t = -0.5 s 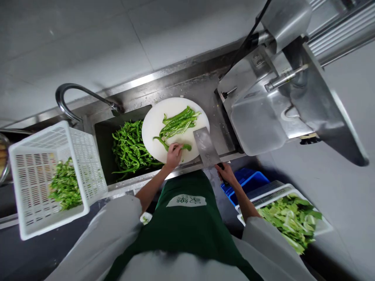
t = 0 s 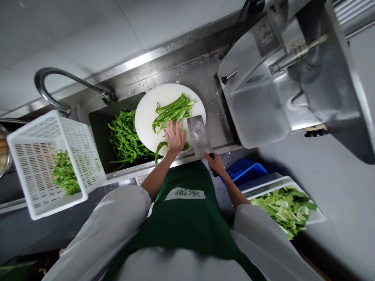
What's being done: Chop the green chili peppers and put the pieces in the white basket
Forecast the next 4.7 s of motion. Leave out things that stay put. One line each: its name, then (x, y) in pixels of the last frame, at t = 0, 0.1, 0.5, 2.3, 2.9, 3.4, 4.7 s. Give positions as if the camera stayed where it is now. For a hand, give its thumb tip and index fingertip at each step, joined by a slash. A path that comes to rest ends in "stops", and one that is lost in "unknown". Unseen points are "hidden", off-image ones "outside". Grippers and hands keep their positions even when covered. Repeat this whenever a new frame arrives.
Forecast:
steel cleaver with black handle: (199, 137) (198, 137) hidden hidden (176, 143) (176, 147) (179, 136)
curved green chili pepper: (170, 146) (171, 147) (171, 147) (173, 140) (169, 137) (168, 136) (155, 135)
left hand: (183, 132)/(178, 123) (183, 133)/(177, 124) (183, 133)/(178, 123) (160, 136)/(155, 127) (157, 136)/(151, 127) (151, 136)/(147, 130) (156, 138)/(153, 131)

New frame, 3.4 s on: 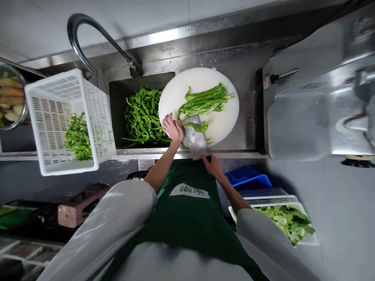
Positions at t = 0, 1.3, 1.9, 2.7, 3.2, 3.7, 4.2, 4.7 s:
steel cleaver with black handle: (195, 138) (204, 128) (239, 113) (229, 92) (225, 94) (210, 97) (212, 106) (208, 95)
bunch of cut green chili peppers: (204, 101) (204, 101) (202, 103) (201, 106) (198, 111) stops
curved green chili pepper: (190, 126) (175, 120) hidden hidden hidden hidden hidden hidden
left hand: (174, 121)/(170, 114) (178, 125)/(176, 116) (203, 123)/(204, 112) (208, 122)/(203, 92) (205, 118)/(197, 99) (203, 118)/(199, 101) (203, 116)/(197, 102) (202, 119)/(190, 102)
right hand: (202, 156)/(205, 159) (212, 154)/(218, 157) (240, 136)/(244, 138) (241, 114)/(241, 113) (234, 119)/(235, 120) (222, 116)/(223, 116) (225, 124)/(226, 125) (218, 116)/(220, 118)

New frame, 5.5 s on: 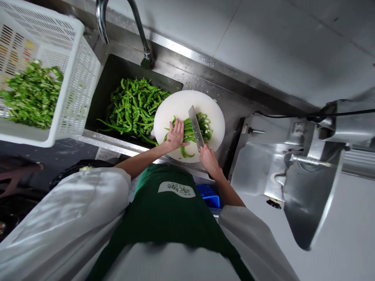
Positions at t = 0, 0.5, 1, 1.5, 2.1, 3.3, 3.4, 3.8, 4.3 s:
steel cleaver with black handle: (196, 128) (195, 123) (190, 123) (182, 122) (179, 127) (172, 130) (172, 128) (183, 129) (174, 129)
left hand: (191, 139)/(183, 121) (188, 140)/(180, 121) (186, 141)/(178, 122) (180, 140)/(175, 125) (175, 139)/(172, 126) (173, 137)/(174, 136) (176, 141)/(175, 137) (178, 145)/(177, 138) (171, 139)/(172, 139)
right hand: (202, 147)/(203, 148) (200, 143)/(201, 144) (195, 142)/(196, 142) (189, 141)/(190, 141) (186, 145)/(187, 146) (184, 146)/(186, 146) (183, 144)/(186, 144) (194, 146)/(196, 146) (184, 145)/(187, 144)

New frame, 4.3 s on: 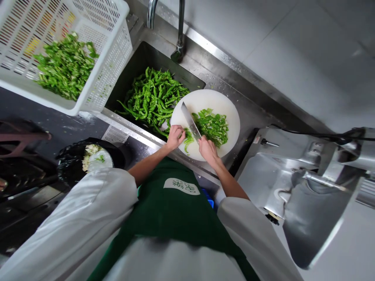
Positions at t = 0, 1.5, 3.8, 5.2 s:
steel cleaver with black handle: (191, 123) (229, 132) hidden (215, 157)
bunch of cut green chili peppers: (210, 127) (211, 128) (179, 116) (203, 126)
left hand: (186, 132)/(186, 133) (200, 129)/(196, 118) (30, 49)/(33, 49) (191, 140)/(205, 124)
right hand: (198, 141)/(200, 141) (226, 154)/(226, 153) unknown

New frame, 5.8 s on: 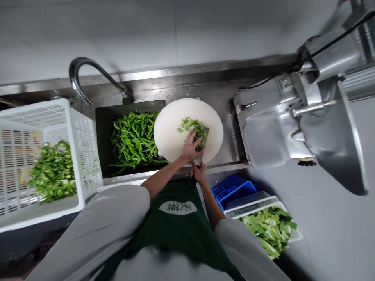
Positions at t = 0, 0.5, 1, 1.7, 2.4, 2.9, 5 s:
steel cleaver with black handle: (202, 146) (163, 141) (187, 146) (215, 151) (178, 128) (137, 132) (186, 139)
bunch of cut green chili peppers: (195, 133) (154, 136) (22, 192) hidden hidden hidden hidden
left hand: (205, 149)/(202, 138) (166, 148)/(158, 132) (48, 177)/(46, 175) (183, 152)/(179, 132) (181, 122)/(181, 115) (83, 146)/(70, 141) unknown
right hand: (192, 161)/(196, 166) (160, 165)/(164, 166) unknown

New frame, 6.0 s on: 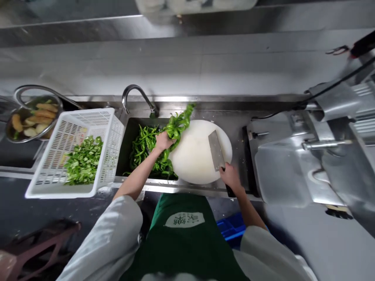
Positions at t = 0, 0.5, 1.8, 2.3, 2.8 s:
steel cleaver with black handle: (217, 151) (220, 152) (226, 159) stops
handful of whole green chili peppers: (175, 128) (187, 130) (202, 150) stops
long green chili pepper: (186, 116) (209, 124) (214, 116) (203, 122) (196, 141)
left hand: (177, 140)/(174, 135) (182, 140)/(183, 130) (203, 119)/(202, 115) (195, 125)/(194, 124) unknown
right hand: (221, 167)/(221, 168) (225, 170)/(225, 172) (230, 178)/(231, 179) stops

